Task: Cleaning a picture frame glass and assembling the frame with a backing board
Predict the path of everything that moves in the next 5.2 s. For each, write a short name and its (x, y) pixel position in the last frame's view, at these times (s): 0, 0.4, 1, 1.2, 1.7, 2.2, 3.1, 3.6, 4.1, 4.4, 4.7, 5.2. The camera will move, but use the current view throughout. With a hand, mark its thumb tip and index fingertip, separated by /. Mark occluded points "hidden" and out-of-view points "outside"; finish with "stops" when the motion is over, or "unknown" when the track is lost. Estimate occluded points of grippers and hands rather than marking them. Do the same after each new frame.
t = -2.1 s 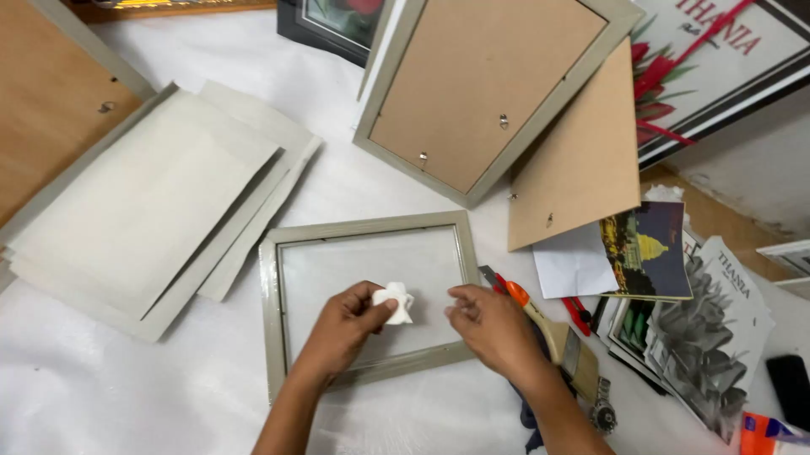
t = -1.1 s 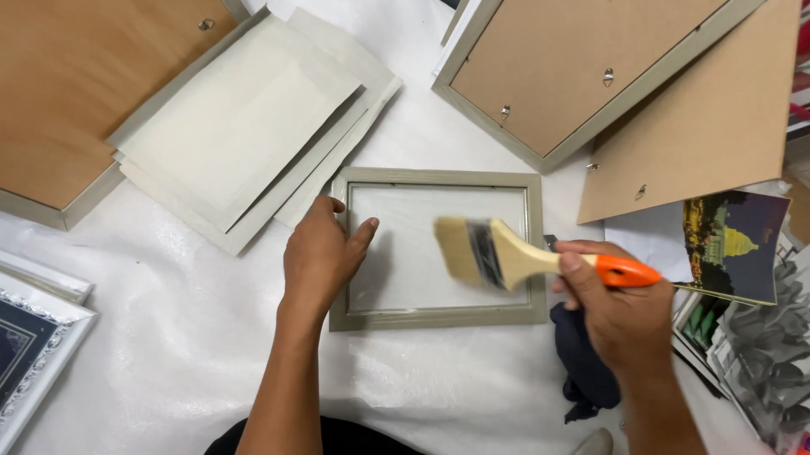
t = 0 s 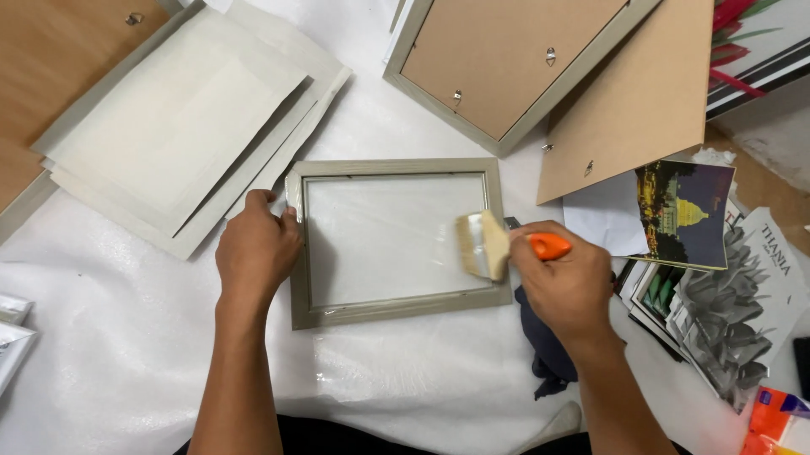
paintbrush with orange-tipped handle: (500, 245) (493, 252) (492, 238) (495, 183) (335, 217) (342, 255) (441, 241) (490, 211) (322, 216) (512, 184) (362, 194) (522, 187)
left hand: (285, 217)/(269, 205) (292, 212)/(274, 201) (258, 197)/(245, 184) (240, 195)/(227, 181) (223, 194)/(215, 180) (225, 194)/(216, 178) (251, 201)/(239, 182) (242, 198)/(231, 179) (253, 201)/(239, 181) stops
right hand: (522, 244)/(511, 240) (516, 248)/(507, 244) (503, 225)/(504, 233) (511, 171)/(516, 178) (346, 224)/(347, 214) (372, 238)/(370, 233) (450, 232)/(455, 229) (508, 189)/(519, 200) (357, 197)/(358, 195) (519, 171)/(523, 176) (373, 194)/(375, 194) (546, 169)/(548, 174)

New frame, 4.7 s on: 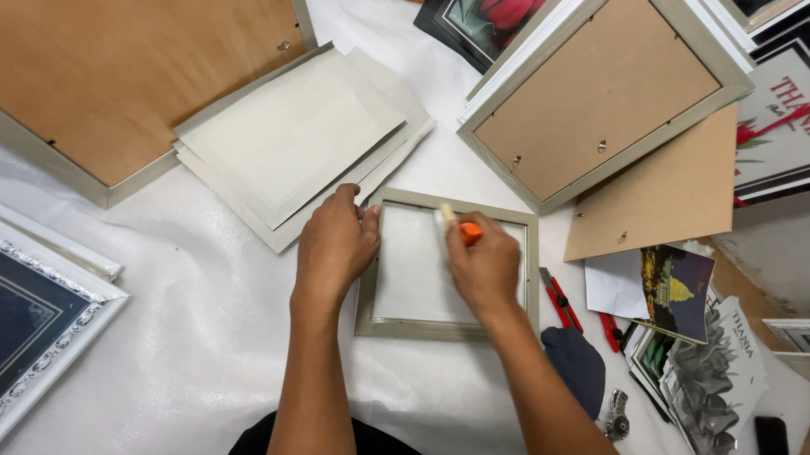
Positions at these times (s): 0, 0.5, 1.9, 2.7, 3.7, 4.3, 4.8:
paintbrush with orange-tipped handle: (453, 225) (567, 246) (435, 218) (556, 239) (464, 275) (580, 330) (574, 347)
left hand: (372, 213)/(353, 197) (371, 210)/(354, 196) (374, 216)/(355, 200) (375, 213)/(355, 198) (374, 221)/(351, 205) (352, 256)/(339, 245) (473, 267)/(470, 272)
right hand: (455, 228)/(455, 228) (588, 236)/(588, 240) (450, 237)/(450, 220) (566, 234)/(566, 234) (482, 265)/(478, 266) (568, 323)/(575, 318) (545, 322)/(559, 304)

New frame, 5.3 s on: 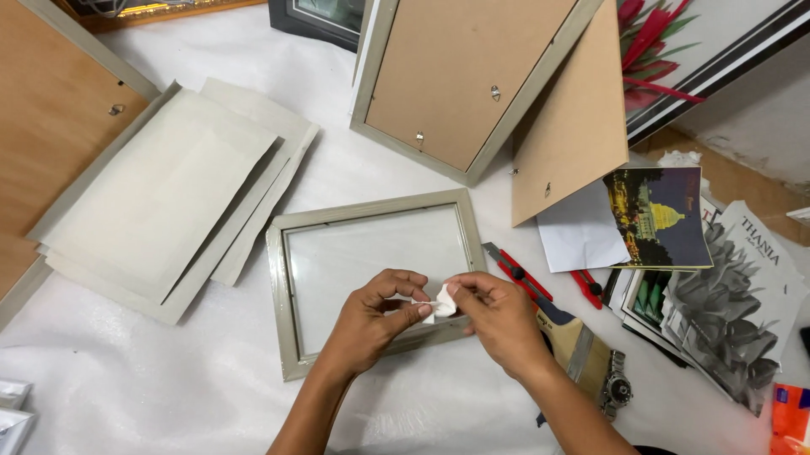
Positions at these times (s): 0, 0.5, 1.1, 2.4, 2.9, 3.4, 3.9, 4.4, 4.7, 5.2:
crumpled white tissue: (439, 305) (428, 288) (452, 283) (429, 293) (424, 309) (444, 290) (375, 296) (433, 289) (438, 287) (332, 255)
left hand: (429, 309)/(427, 309) (423, 297)/(410, 279) (414, 331)/(403, 324) (426, 302)/(426, 293) (418, 298)/(414, 276) (317, 248)/(297, 227) (232, 232)/(212, 214) (206, 248)/(190, 226) (196, 251)/(181, 232) (207, 254)/(193, 230)
right hand: (453, 289)/(444, 287) (468, 273)/(453, 265) (510, 255)/(500, 251) (444, 294)/(435, 290) (430, 308)/(434, 311) (446, 309)/(443, 297) (389, 325)/(377, 308) (394, 326)/(437, 301) (395, 322)/(430, 290) (302, 296)/(330, 265)

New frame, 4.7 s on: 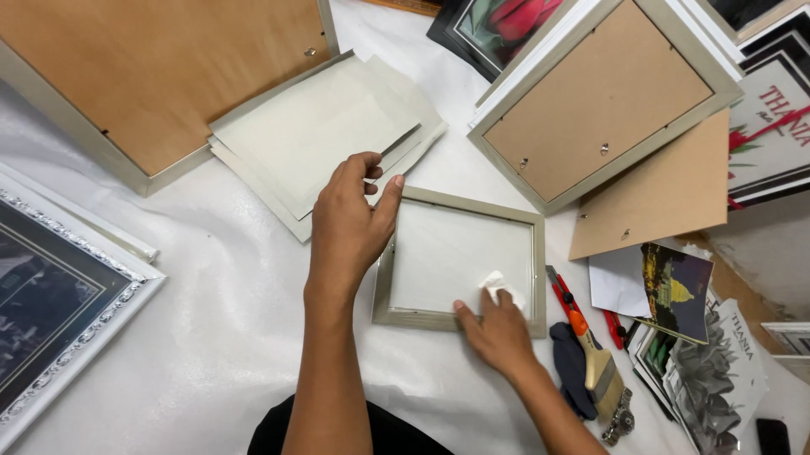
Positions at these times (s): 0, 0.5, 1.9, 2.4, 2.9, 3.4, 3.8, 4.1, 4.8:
crumpled white tissue: (497, 286) (432, 230) (437, 265) (480, 276) (499, 291) (437, 269) (524, 266) (476, 249) (525, 232)
left hand: (399, 180)/(379, 165) (398, 185)/(376, 167) (417, 209)/(394, 195) (448, 233)/(422, 222) (443, 234)/(411, 200) (441, 239)/(411, 208) (437, 234)/(405, 203) (441, 235)/(411, 203) (439, 229)/(404, 196)
right hand: (458, 303)/(484, 289) (403, 254)/(418, 239) (426, 312)/(430, 274) (451, 298)/(470, 278) (479, 315)/(489, 292) (390, 308)/(393, 275) (495, 284)/(511, 270) (437, 274)/(461, 254) (499, 242)/(518, 241)

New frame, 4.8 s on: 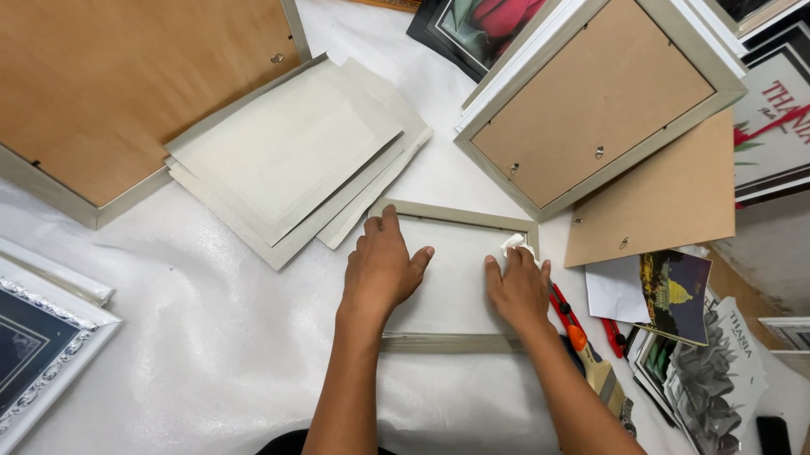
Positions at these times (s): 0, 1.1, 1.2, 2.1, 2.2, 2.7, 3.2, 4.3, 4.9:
paintbrush with orange-tipped handle: (596, 372) (596, 372) (596, 372) (596, 372) (596, 372) (596, 372) (596, 372) (593, 362) (639, 397)
crumpled white tissue: (516, 245) (487, 248) (445, 238) (509, 312) (511, 301) (560, 338) (615, 329) (632, 311) (632, 311)
left hand: (426, 252)/(386, 216) (414, 233)/(362, 188) (415, 234)/(361, 188) (417, 273)/(382, 239) (435, 302)/(396, 254) (380, 324)/(347, 295) (370, 324)/(327, 299) outside/(476, 403) (571, 408)/(543, 336)
right hand: (490, 257)/(508, 254) (445, 279)/(465, 260) (413, 274)/(423, 252) (505, 338)/(494, 317) (506, 331)/(495, 306) (583, 335)/(569, 315) (640, 342)/(633, 320) (581, 348)/(577, 329) (605, 357)/(604, 356)

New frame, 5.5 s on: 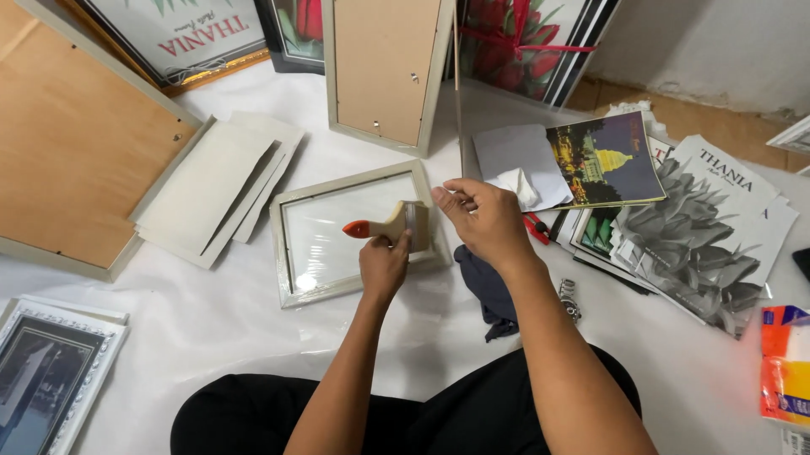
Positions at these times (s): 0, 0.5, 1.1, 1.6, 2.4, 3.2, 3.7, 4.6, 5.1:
paintbrush with orange-tipped handle: (391, 226) (313, 251) (376, 222) (281, 236) (270, 225) (283, 219) (370, 182) (273, 209) (276, 256)
left hand: (409, 235)/(399, 249) (333, 262)/(322, 282) (397, 231)/(386, 248) (302, 245)/(294, 259) (286, 238)/(275, 247) (301, 234)/(290, 249) (385, 190)/(375, 206) (283, 227)/(276, 236) (289, 275)/(284, 284)
right hand: (435, 192)/(445, 189) (430, 189)/(439, 195) (408, 198)/(417, 209) (407, 199)/(417, 211) (406, 205)/(416, 214) (410, 197)/(420, 207) (420, 186)/(424, 196) stops

